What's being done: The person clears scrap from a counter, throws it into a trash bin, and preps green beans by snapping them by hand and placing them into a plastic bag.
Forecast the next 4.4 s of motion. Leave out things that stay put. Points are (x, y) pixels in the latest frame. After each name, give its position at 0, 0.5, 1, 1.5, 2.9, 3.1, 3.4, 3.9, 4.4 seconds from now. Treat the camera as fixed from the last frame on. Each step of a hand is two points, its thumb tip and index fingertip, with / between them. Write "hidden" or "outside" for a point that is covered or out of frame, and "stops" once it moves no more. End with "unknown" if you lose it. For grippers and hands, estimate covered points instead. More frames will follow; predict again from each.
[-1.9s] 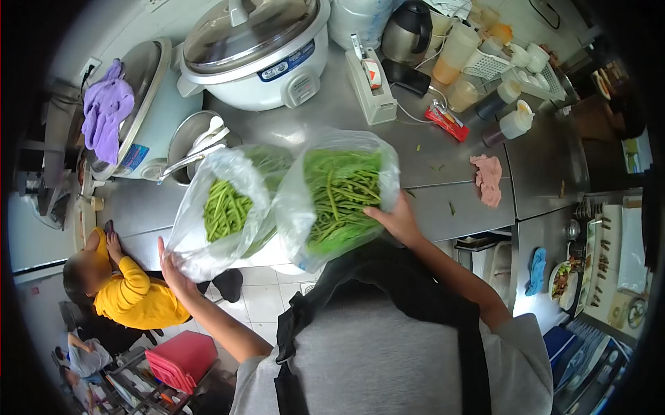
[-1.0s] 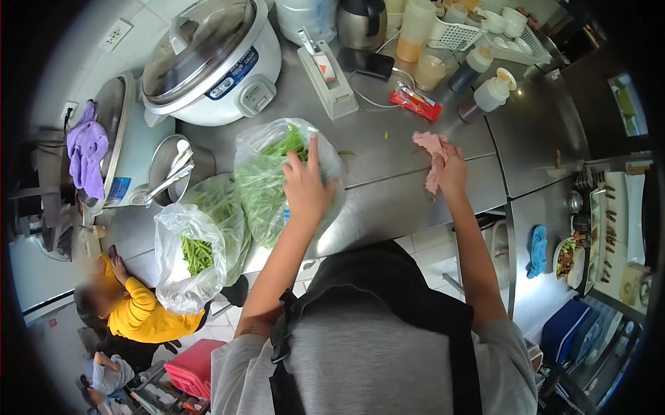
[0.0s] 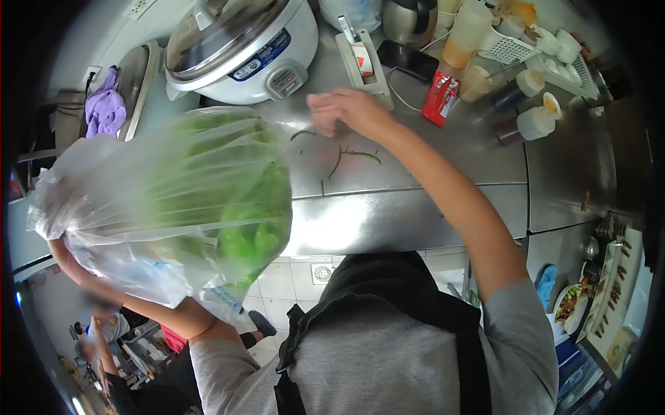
clear plastic bag of whole green beans: (182, 207) (159, 239) (187, 248) (268, 130) (297, 145) (303, 147) (300, 146) (299, 161) (275, 150)
pink cloth: (325, 117) (332, 151) (281, 168) (390, 138) (457, 166) stops
bunch of loose green bean pieces: (343, 158) (363, 158) (401, 168) (401, 168) (407, 183) (401, 173) (411, 166) (295, 151) hidden
left hand: (61, 222)/(62, 201) (45, 279)/(43, 260) (64, 259)/(66, 238) (188, 105)/(205, 93) (271, 164)/(250, 147) (343, 208)/(348, 195) (281, 170)/(266, 156) (258, 162)/(260, 151) (226, 184)/(240, 183)
right hand: (335, 113)/(325, 101) (346, 143)/(326, 139) (285, 181)/(275, 182) (412, 146)/(395, 141) (394, 195)/(417, 166) (400, 188)/(399, 169) (408, 170)/(406, 165) (246, 123)/(249, 105) (301, 137)/(283, 95)

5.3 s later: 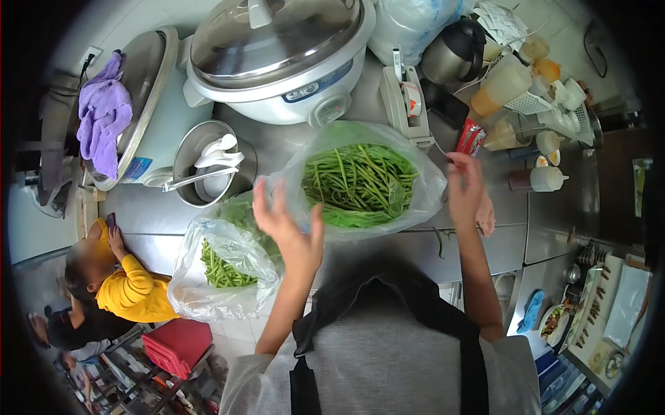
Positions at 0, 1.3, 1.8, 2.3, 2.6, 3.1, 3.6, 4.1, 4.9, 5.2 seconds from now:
pink cloth: (485, 215) (485, 215) (485, 215) (451, 227) (450, 235) (392, 232) (378, 275) (446, 246) stops
small bean scraps: hidden hidden hidden hidden (420, 264) (388, 271) hidden hidden (514, 383) hidden
left hand: (297, 200)/(270, 182) (289, 208)/(279, 191) (336, 256)/(318, 240) (397, 231)/(393, 210) (356, 291)/(370, 292) (361, 277)/(380, 281) (370, 286)/(367, 294) (483, 353)/(480, 350) (529, 354)/(529, 353) (532, 381)/(532, 381)
right hand: (446, 168)/(452, 155) (438, 249)/(446, 248) (402, 184)/(411, 164) (417, 209)/(418, 201) (443, 248)/(444, 236) (392, 254)/(387, 240) (382, 302)/(372, 297) (492, 340)/(491, 330) (516, 383)/(519, 384) outside/(516, 414)

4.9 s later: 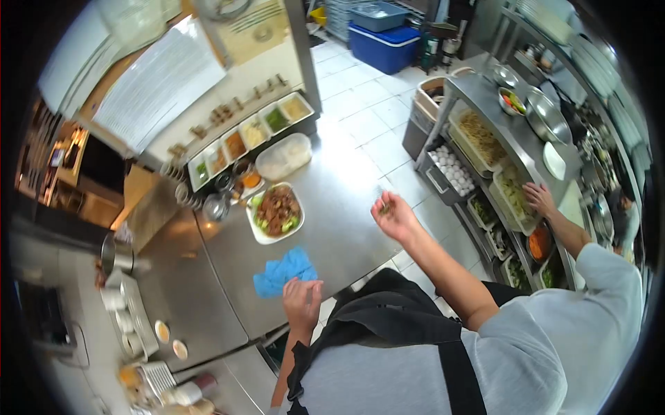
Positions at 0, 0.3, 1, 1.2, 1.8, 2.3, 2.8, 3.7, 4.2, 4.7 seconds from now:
left hand: (318, 285)/(318, 285) (353, 234)/(354, 233) (379, 259)/(377, 256) (361, 311)/(358, 310) outside outside outside outside outside outside
right hand: (386, 193)/(383, 193) (442, 89)/(434, 87) (400, 120)/(398, 128) (346, 143)/(340, 137) outside outside outside outside outside outside

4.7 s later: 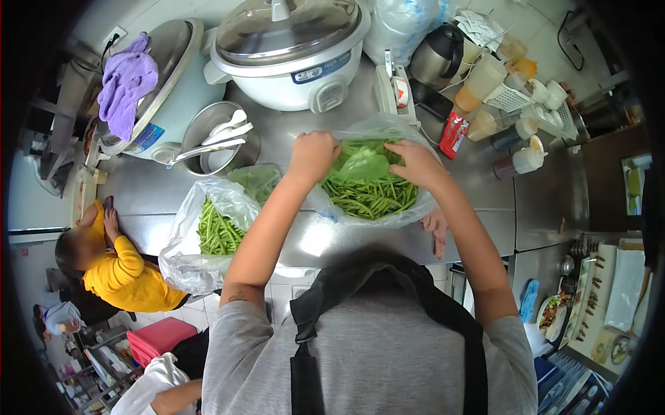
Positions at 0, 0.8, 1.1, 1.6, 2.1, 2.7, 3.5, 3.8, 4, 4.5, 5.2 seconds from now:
clear plastic bag of whole green beans: (372, 178) (372, 178) (372, 178) (359, 168) (362, 160) (348, 166) (362, 162) stops
green plastic bag: (363, 161) (367, 162) (371, 163) (381, 143) (361, 185) (379, 144) (372, 146) (402, 106) (393, 104) (526, 200) (484, 366)
left hand: (337, 150)/(333, 145) (328, 138)/(323, 112) (328, 126)/(316, 97) (314, 104)/(317, 80) (308, 133)/(324, 122) (277, 133)/(297, 122) (319, 167)/(321, 147) (313, 181)/(315, 160) (346, 183)/(347, 160) (377, 182)/(379, 172) (487, 371)/(489, 370)
right hand: (392, 160)/(390, 151) (387, 166)/(387, 149) (389, 173)/(386, 164) (399, 142)/(399, 127) (376, 188)/(377, 173) (390, 138)/(389, 120) (386, 137)/(381, 120) (411, 115)/(410, 101) (396, 115)/(390, 107) (534, 215)/(529, 205) (489, 375)/(492, 364)

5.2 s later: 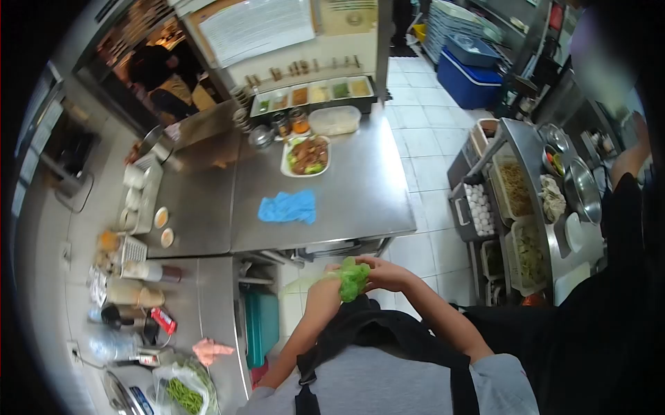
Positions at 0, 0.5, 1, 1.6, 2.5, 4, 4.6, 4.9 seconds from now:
green plastic bag: (350, 278) (457, 170) (521, 82) (528, 124) hidden hidden hidden hidden
left hand: (342, 288)/(346, 280) (450, 172)/(449, 167) (464, 166)/(468, 165) (467, 151)/(468, 150) (314, 300)/(307, 294) outside outside outside
right hand: (357, 276)/(348, 266) (462, 179)/(461, 177) (524, 89)/(521, 85) (529, 98)/(524, 107) (381, 344)/(357, 358) outside outside (170, 395)/(152, 387)

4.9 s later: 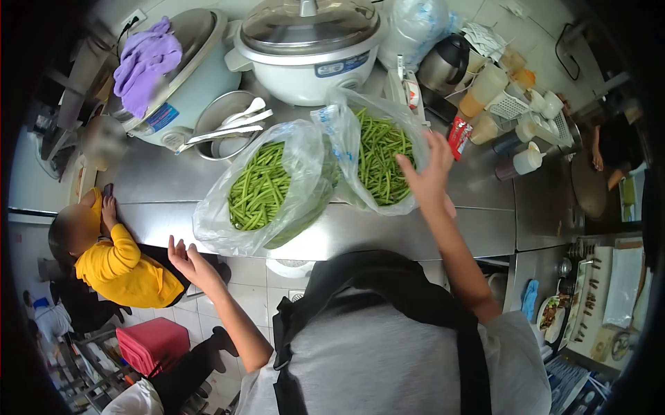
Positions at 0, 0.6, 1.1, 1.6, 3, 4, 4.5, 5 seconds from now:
clear plastic bag of whole green beans: (376, 154) (400, 160) (402, 154) stops
green bean: hidden hidden hidden (407, 181) (391, 188) (407, 144) (411, 138) (387, 156)
left hand: (189, 246)/(172, 238) (375, 157)/(371, 150) (377, 159)/(376, 152) (394, 179)/(396, 171) (386, 166)/(398, 166) (404, 148)/(405, 140) (410, 144)/(407, 139) (393, 143)/(385, 136)
right hand: (403, 156)/(426, 131) (443, 170)/(453, 149) (414, 162)/(409, 149) (417, 190)/(416, 197) (404, 205)/(403, 209) (417, 149)/(424, 154) (432, 134)/(422, 143) (398, 174)/(394, 182)

